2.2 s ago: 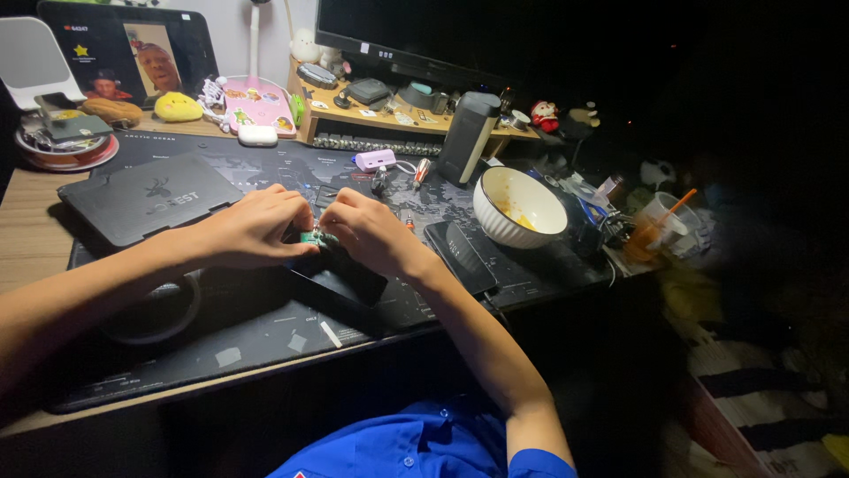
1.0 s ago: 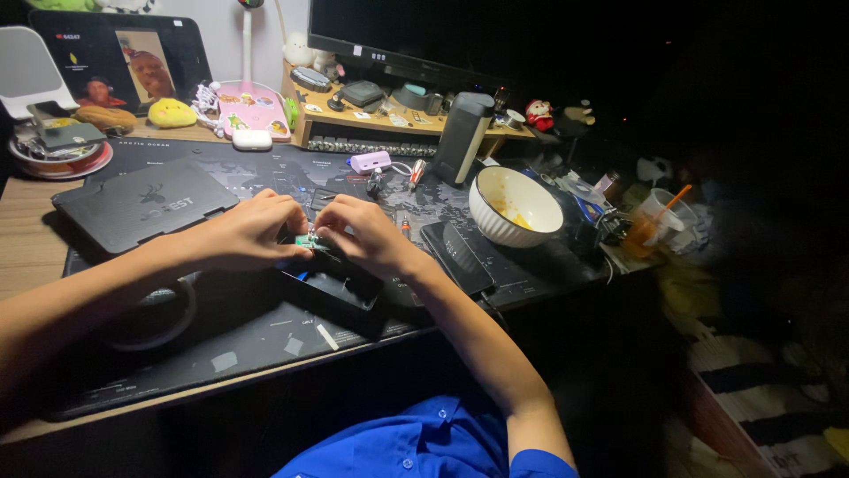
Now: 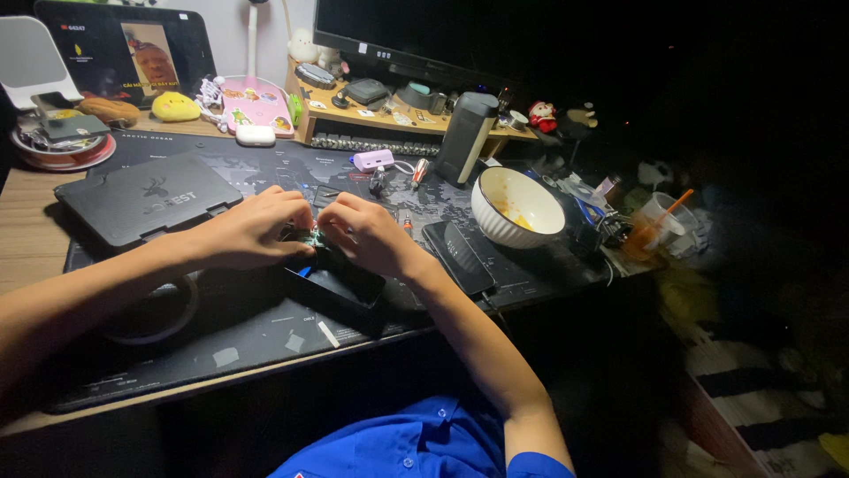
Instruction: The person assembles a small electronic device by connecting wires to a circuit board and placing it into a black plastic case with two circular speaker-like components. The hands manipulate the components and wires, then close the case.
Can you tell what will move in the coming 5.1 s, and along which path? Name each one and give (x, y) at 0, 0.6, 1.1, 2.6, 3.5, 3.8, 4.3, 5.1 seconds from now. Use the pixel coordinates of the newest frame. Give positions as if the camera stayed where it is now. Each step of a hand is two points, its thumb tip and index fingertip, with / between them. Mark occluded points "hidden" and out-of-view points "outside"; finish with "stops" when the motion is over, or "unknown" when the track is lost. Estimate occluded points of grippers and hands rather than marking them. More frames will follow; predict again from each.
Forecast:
green circuit board: (316, 240) (315, 239) (314, 238) (332, 240) (333, 240) (335, 240) (329, 237) (337, 249)
right hand: (326, 230)/(322, 229) (321, 226)/(321, 227) (325, 233)/(321, 228) (347, 222)/(350, 229) (350, 216)/(342, 210) (354, 208)/(341, 202) (350, 225)/(340, 199) (357, 251)/(357, 220)

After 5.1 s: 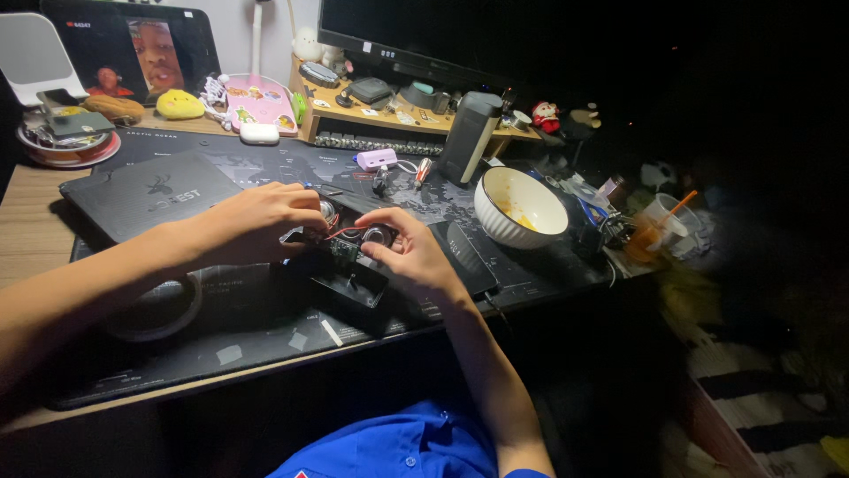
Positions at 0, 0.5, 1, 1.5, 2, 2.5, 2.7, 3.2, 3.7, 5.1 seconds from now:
black panel with round speakers: (356, 227) (358, 226) (358, 225) (330, 257) (331, 270) (331, 274) (333, 274) (343, 282) stops
left hand: (302, 247)/(316, 232) (300, 246)/(323, 224) (312, 238)/(309, 233) (302, 203)/(300, 210) (324, 231)/(307, 254) (326, 243)/(310, 253) (326, 243)/(309, 252) (324, 239)/(308, 251) (320, 229)/(307, 252) (326, 243)/(312, 254)
right hand: (360, 249)/(360, 218) (368, 247)/(359, 238) (375, 248)/(360, 252) (364, 278)/(362, 280) (357, 290)/(349, 287) (354, 294)/(352, 294) (355, 295)/(355, 294) (365, 277)/(372, 287) (369, 281)/(374, 289) (372, 273)/(377, 287)

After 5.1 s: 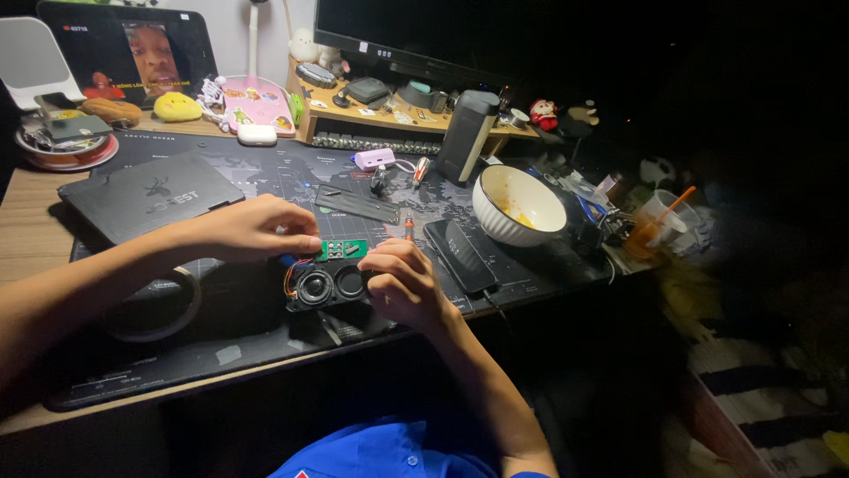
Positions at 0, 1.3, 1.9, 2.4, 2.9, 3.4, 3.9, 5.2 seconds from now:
black panel with round speakers: (342, 283) (371, 232) (369, 222) (366, 219) (363, 218) (363, 225) (364, 231) (356, 238)
left hand: (322, 244)/(309, 255) (307, 241)/(317, 251) (308, 240)/(320, 240) (316, 238)/(324, 236) (306, 241)/(326, 230) (311, 241)/(325, 234) (291, 280)/(312, 235) (286, 285)/(299, 240)
right hand: (368, 273)/(374, 287) (393, 244)/(412, 240) (390, 243)/(407, 221) (392, 244)/(393, 228) (392, 255)/(388, 251) (368, 259)/(372, 248) (370, 255)/(376, 250) (361, 257)/(366, 256)

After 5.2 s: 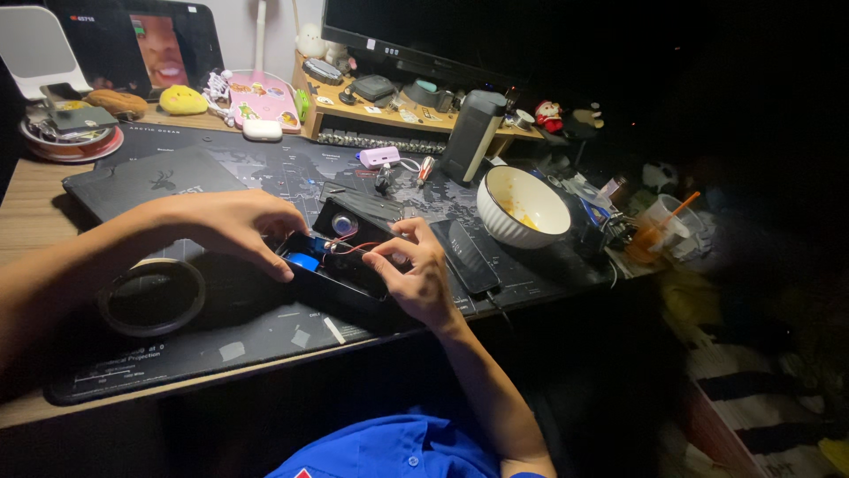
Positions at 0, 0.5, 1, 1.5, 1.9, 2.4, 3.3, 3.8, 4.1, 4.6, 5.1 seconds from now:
left hand: (293, 282)/(305, 237) (291, 280)/(302, 239) (294, 280)/(301, 241) (287, 286)/(297, 245) (309, 256)/(296, 234) (306, 239)/(303, 239) (306, 234)/(308, 235) (313, 248)/(306, 249) (323, 285)/(310, 251) (315, 285)/(304, 256) (303, 288)/(301, 258)
right hand: (368, 256)/(373, 255) (366, 256)/(372, 255) (366, 255)/(372, 257) (365, 264)/(369, 260) (358, 272)/(365, 261) (368, 270)/(371, 270) (369, 268)/(377, 271) (376, 273)/(378, 281) (378, 273)/(369, 278) (374, 267)/(369, 275) (377, 264)/(370, 272)

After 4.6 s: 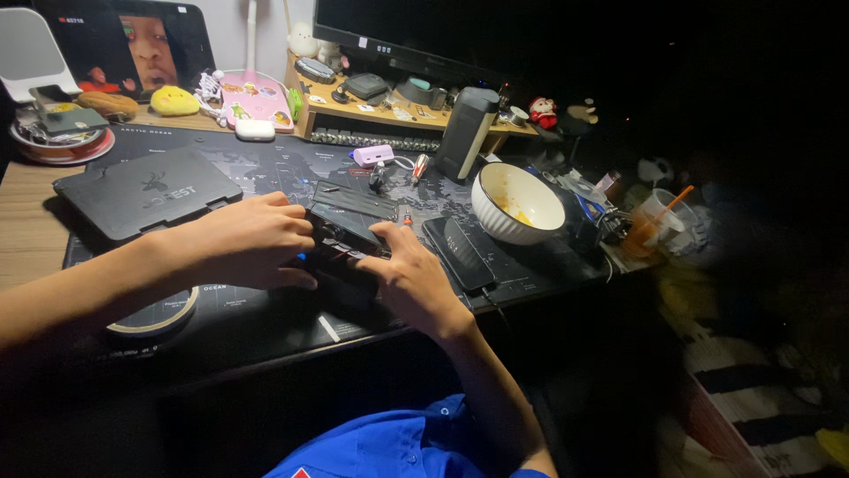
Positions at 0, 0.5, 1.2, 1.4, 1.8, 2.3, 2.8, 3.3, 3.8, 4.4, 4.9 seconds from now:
black panel with round speakers: (349, 232) (351, 232) (353, 233) (356, 230) (360, 232) (362, 240) (358, 246) (360, 247) (360, 248) (361, 249) (357, 256)
left hand: (308, 284)/(296, 255) (295, 287)/(293, 258) (304, 294)/(290, 251) (292, 284)/(310, 238) (311, 292)/(324, 247) (304, 290)/(333, 251) (305, 290)/(334, 257) (302, 287)/(328, 254) (301, 286)/(328, 250) (305, 286)/(328, 255) (297, 257)/(316, 235)
right hand: (367, 265)/(361, 273) (369, 262)/(363, 270) (375, 277)/(361, 271) (381, 278)/(364, 266) (379, 273)/(364, 261) (364, 284)/(361, 208) (370, 274)/(353, 220) (365, 267)/(356, 217) (364, 264)/(354, 218) (367, 265)/(356, 219) (366, 272)/(366, 216)

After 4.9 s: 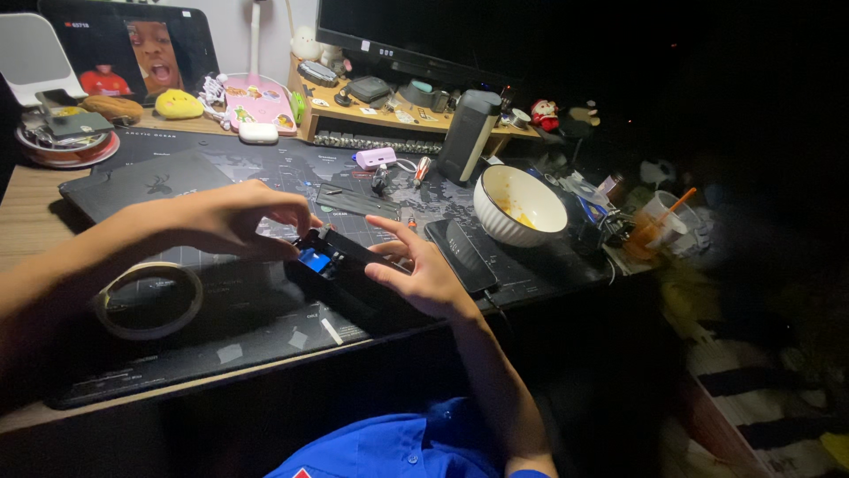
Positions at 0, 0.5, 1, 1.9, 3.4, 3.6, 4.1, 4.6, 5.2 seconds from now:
left hand: (302, 257)/(320, 235) (290, 265)/(326, 224) (286, 274)/(320, 228) (293, 281)/(330, 246) (299, 281)/(332, 236) (294, 281)/(327, 233) (301, 282)/(323, 235) (297, 287)/(316, 245) (309, 280)/(328, 243)
right hand: (370, 273)/(370, 217) (358, 288)/(358, 228) (362, 287)/(358, 229) (368, 277)/(360, 241) (361, 278)/(373, 270) (364, 281)/(364, 257) (374, 289)/(363, 247) (384, 292)/(366, 241) (389, 286)/(376, 232)

